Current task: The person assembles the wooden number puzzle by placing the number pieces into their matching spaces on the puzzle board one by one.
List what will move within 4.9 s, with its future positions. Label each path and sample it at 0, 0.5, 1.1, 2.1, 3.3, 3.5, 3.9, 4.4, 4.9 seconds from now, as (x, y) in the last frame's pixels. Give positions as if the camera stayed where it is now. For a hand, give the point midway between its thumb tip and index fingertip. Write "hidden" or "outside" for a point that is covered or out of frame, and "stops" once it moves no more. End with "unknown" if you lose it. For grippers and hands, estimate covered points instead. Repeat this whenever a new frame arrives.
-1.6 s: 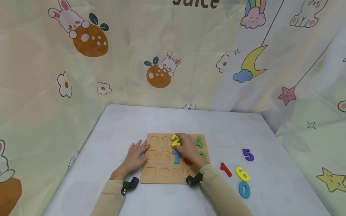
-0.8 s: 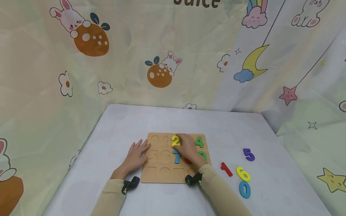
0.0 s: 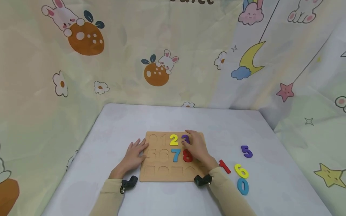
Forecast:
red number 1 piece: (225, 166) hidden hidden hidden (224, 165) (224, 165) (222, 167) (220, 164) (220, 162)
right hand: (185, 137) (198, 141) (206, 143) (220, 151) (224, 167) (223, 166) (223, 168) (221, 164) (220, 161)

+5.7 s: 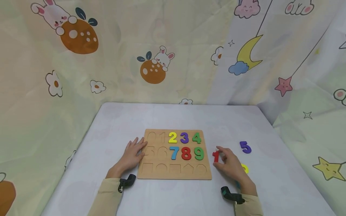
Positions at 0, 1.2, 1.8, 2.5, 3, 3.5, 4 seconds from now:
red number 1 piece: (216, 157) (204, 150) (193, 145) (185, 141) (178, 140) (172, 137) (165, 138)
right hand: (217, 156) (204, 149) (193, 145) (184, 142) (178, 140) (171, 138) (164, 139)

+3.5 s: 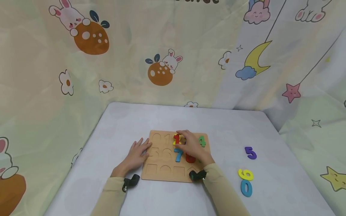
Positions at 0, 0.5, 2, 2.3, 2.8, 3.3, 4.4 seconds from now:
red number 1 piece: (177, 139) (170, 139) (167, 139) stops
right hand: (176, 140) (169, 140) (167, 139) (167, 139) (172, 138) (181, 139) (208, 143)

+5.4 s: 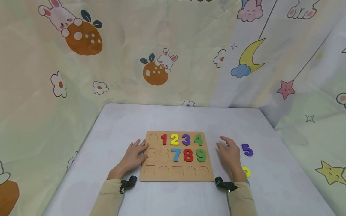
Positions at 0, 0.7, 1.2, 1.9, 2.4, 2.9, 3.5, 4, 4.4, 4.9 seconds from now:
purple number 5 piece: (247, 150) (247, 150) (247, 148) (243, 147) (242, 147) (240, 145) stops
right hand: (222, 141) (246, 143) (251, 146) (248, 147) (245, 146) (244, 145) (243, 145) stops

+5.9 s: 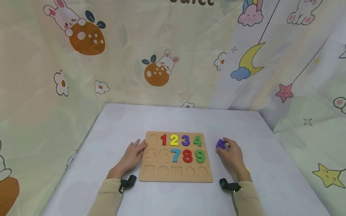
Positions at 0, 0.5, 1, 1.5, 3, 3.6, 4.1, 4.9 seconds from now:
purple number 5 piece: (221, 144) (211, 145) (201, 146) (193, 147) (167, 152) (159, 154) (155, 154) (152, 154)
right hand: (222, 144) (212, 145) (200, 146) (192, 148) (166, 152) (158, 153) (153, 154) (151, 154)

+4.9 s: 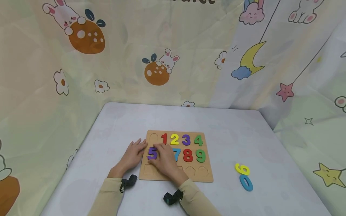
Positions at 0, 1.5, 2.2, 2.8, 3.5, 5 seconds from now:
right hand: (151, 153) (157, 152) (178, 145) (195, 143) (208, 147) (232, 157)

